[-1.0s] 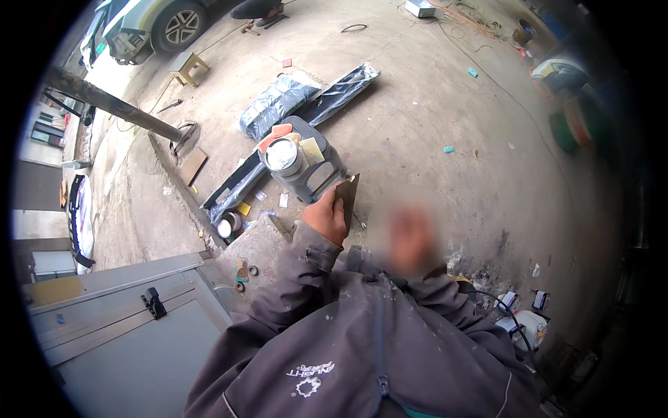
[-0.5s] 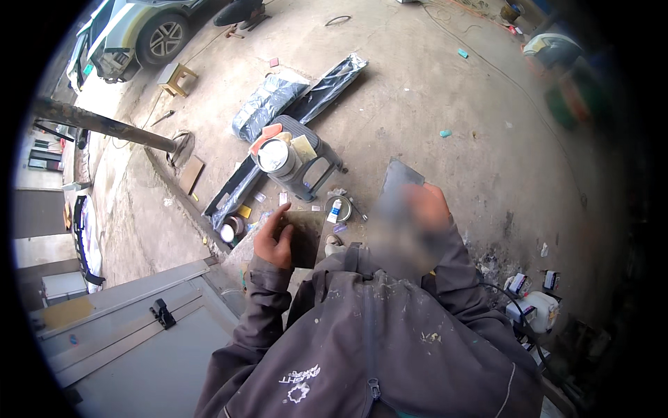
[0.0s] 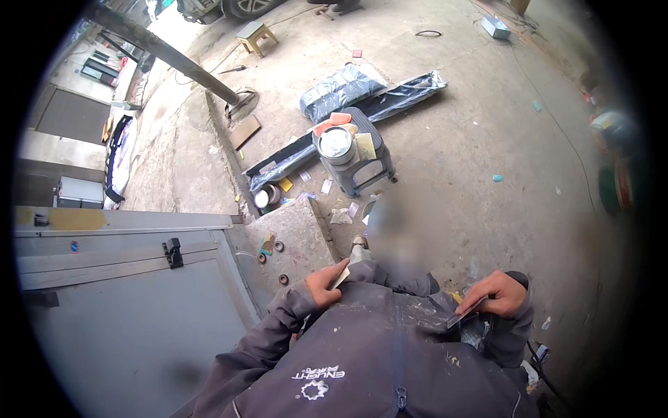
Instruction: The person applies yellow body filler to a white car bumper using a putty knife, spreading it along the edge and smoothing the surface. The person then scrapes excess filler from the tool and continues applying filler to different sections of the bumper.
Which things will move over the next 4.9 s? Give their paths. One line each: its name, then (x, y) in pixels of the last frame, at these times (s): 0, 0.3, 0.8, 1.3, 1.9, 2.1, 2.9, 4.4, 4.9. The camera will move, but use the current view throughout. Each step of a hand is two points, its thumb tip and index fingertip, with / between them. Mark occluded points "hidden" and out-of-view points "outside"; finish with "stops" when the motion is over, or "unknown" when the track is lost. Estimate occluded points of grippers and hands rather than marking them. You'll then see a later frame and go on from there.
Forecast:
yellow plastic filler spreader: (340, 277) hidden hidden hidden (395, 218) (392, 215) (367, 224) (373, 183) (370, 184)
dark metal scraper blade: (467, 311) (410, 270) (445, 246) (421, 246) (421, 221) (422, 238) (374, 232) (380, 190) (377, 192)
small blue and white hardener tube: (368, 212) (368, 212) (368, 212) (368, 212) hidden hidden hidden (387, 218) (384, 217)
round metal can lid: (375, 215) (375, 215) (375, 215) (375, 215) (375, 215) (375, 215) (375, 215) (375, 215) (387, 231)
left hand: (338, 291)/(344, 258) (332, 282)/(329, 279) (333, 278)/(333, 278) (339, 209)/(342, 210) (402, 214)/(405, 218) (400, 210)/(400, 213) (370, 225)/(376, 226) (377, 181)/(381, 178) (374, 181)/(377, 179)
right hand: (475, 308)/(462, 305) (414, 263)/(406, 259) (446, 236)/(437, 229) (426, 243)/(432, 243) (427, 218)/(426, 219) (433, 237)/(429, 237) (380, 232)/(379, 230) (383, 225)/(389, 225) (394, 238)/(398, 239)

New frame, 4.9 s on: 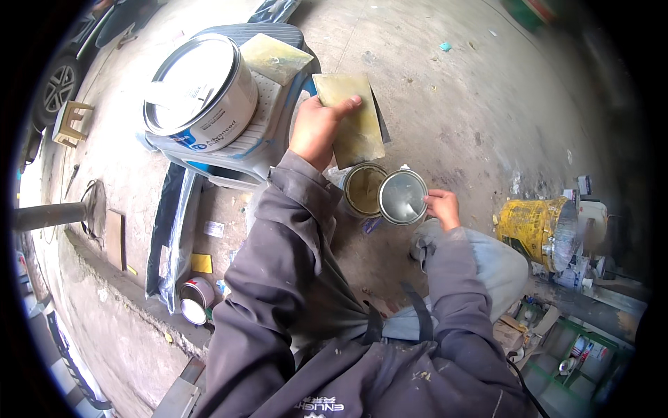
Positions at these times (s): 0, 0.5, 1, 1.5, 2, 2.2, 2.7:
yellow plastic filler spreader: (350, 117) (399, 145) (413, 157) (359, 111) (376, 109) (372, 104) (374, 111)
dark metal scraper blade: (382, 121) (418, 174) (439, 159) hidden hidden hidden (382, 197)
round metal can lid: (403, 196) (417, 232) (410, 230) stops
left hand: (358, 98)/(355, 96) (415, 137)/(411, 133) (429, 145)/(429, 140) (347, 80)/(358, 92) (365, 85)/(369, 91) (366, 80)/(374, 89) (373, 107)/(371, 94)
right hand: (424, 198)/(426, 194) (437, 229)/(439, 227) (442, 170)/(431, 163) (393, 192)/(387, 183) (371, 202)/(371, 199) (371, 201)/(368, 198) (391, 192)/(387, 185)

